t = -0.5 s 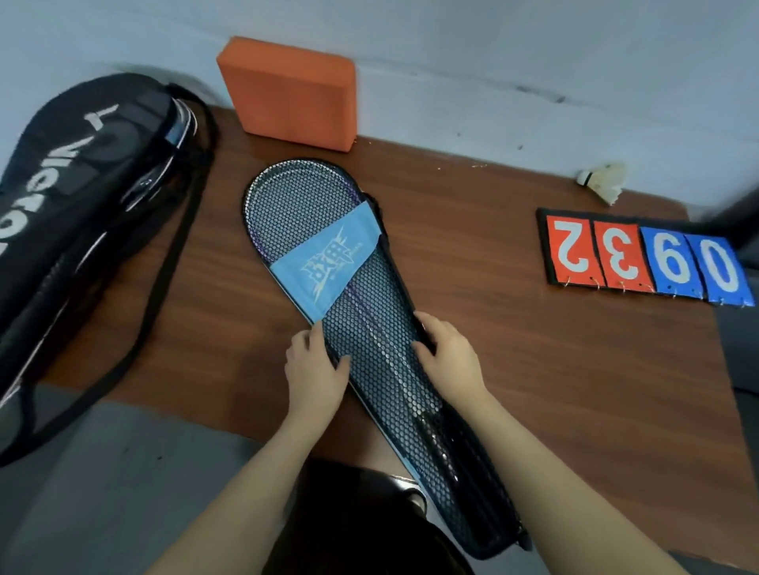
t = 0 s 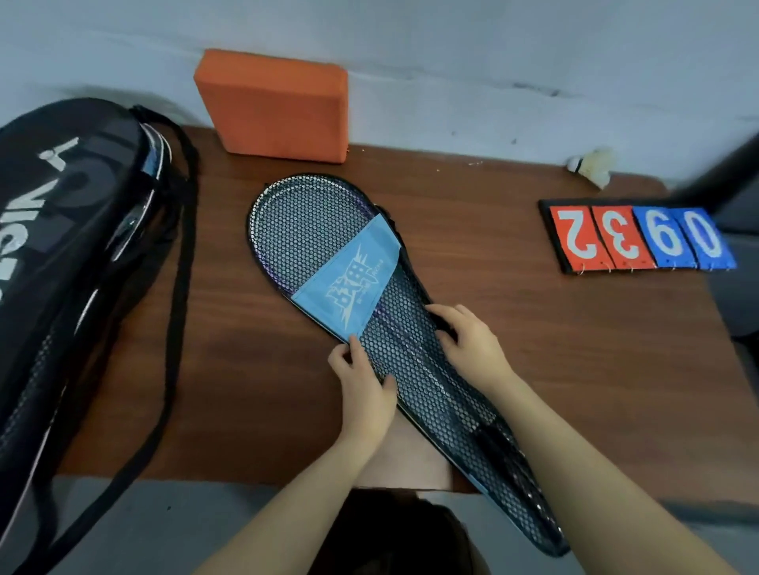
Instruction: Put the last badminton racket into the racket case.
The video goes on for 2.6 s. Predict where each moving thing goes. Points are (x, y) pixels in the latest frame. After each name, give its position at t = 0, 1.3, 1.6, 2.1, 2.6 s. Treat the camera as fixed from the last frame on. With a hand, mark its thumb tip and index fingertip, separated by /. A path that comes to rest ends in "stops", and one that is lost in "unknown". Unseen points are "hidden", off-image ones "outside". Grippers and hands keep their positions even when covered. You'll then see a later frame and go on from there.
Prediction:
blue mesh racket case with rackets: (385, 332) outside outside outside outside
left hand: (390, 373)/(351, 332) outside outside outside outside
right hand: (439, 330)/(426, 304) outside outside (23, 295)/(44, 270) (31, 280)/(51, 258)

